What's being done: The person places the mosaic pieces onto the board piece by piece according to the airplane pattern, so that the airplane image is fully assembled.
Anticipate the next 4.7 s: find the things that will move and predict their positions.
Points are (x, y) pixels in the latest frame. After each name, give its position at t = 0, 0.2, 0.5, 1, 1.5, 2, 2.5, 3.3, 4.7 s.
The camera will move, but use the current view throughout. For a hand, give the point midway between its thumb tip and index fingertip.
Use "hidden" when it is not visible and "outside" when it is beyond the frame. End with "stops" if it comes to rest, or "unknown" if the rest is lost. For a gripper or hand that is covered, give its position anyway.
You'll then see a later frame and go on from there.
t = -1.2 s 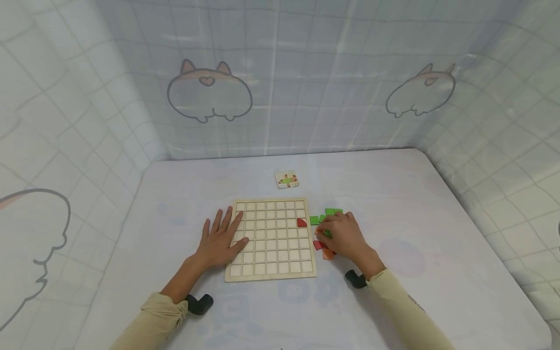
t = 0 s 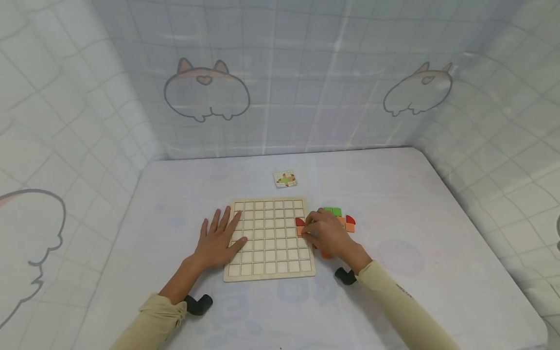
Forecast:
red quarter-circle tile: hidden hidden hidden (316, 244) (314, 239) (309, 239) (302, 243) stops
right hand: (296, 239) (296, 239) (301, 240) (309, 248) (309, 241) (303, 238) (298, 245) (289, 249) (294, 246)

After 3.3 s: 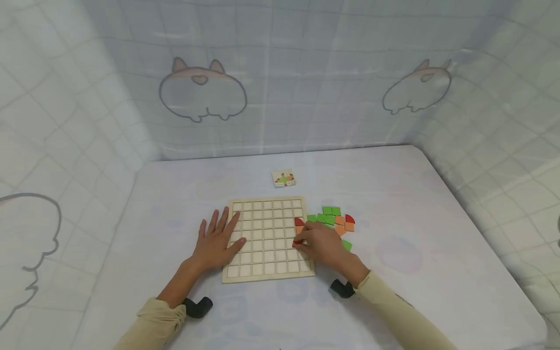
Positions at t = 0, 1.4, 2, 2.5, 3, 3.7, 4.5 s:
right hand: (288, 249) (293, 246) (306, 241) (319, 238) (331, 235) (329, 238) (321, 243)

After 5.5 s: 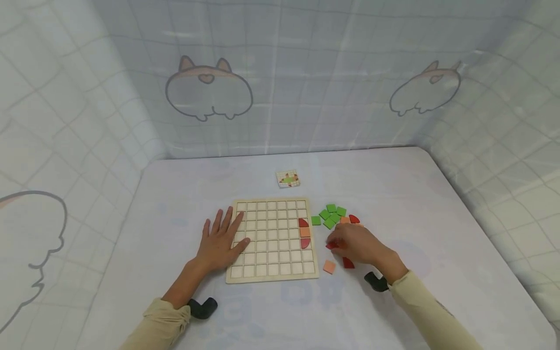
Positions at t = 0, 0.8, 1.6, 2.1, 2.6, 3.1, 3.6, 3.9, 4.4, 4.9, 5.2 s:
orange square tile: (345, 221) (345, 224) (295, 233) stops
orange square tile: (329, 266) (329, 266) (329, 266) (329, 266) (329, 266) (329, 266) (328, 267) (324, 259) (297, 246) stops
right hand: (323, 252) (337, 228) (287, 236) (287, 239) (298, 241) (312, 260) (318, 272) (314, 261) (287, 249) stops

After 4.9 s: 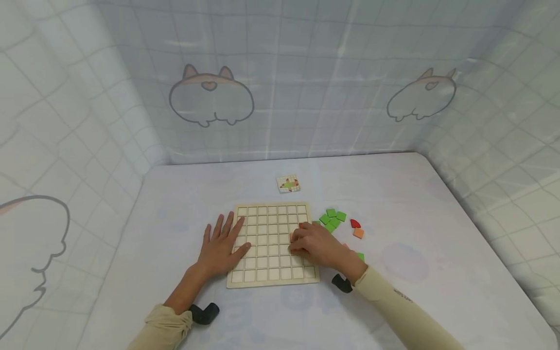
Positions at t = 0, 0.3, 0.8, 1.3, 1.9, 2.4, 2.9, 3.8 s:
green square tile: (316, 225) (316, 225) (316, 225) (316, 225) (308, 223) (284, 237) stops
right hand: (284, 255) (286, 255) (308, 244) (310, 232) (298, 227) (276, 240) (278, 243) (319, 240)

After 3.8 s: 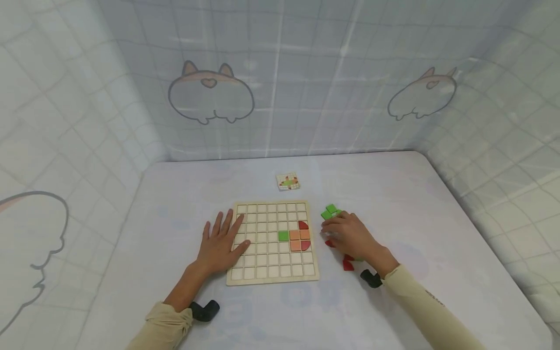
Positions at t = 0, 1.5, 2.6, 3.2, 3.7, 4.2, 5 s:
green square tile: (329, 227) (284, 247) stops
red quarter-circle tile: (354, 222) (354, 222) hidden (357, 224) (355, 223) (340, 212) (273, 216)
right hand: (318, 238) (274, 253) (326, 221) (345, 226) (346, 226) (331, 216) (266, 216)

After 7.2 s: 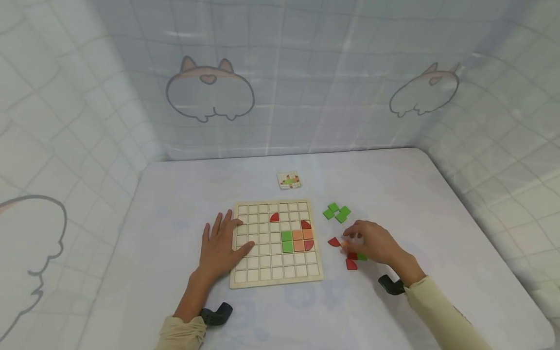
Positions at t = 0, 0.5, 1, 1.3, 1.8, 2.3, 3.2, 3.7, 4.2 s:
orange square tile: (347, 246) (342, 241) (308, 231) (279, 228) (274, 228) stops
green square tile: (328, 214) (328, 214) (328, 214) (328, 214) (328, 214) (325, 213) (318, 212) (277, 239) (276, 238)
right hand: (336, 245) (333, 245) (301, 231) (273, 234) (269, 233) (302, 223) (309, 216) (269, 243) (268, 245)

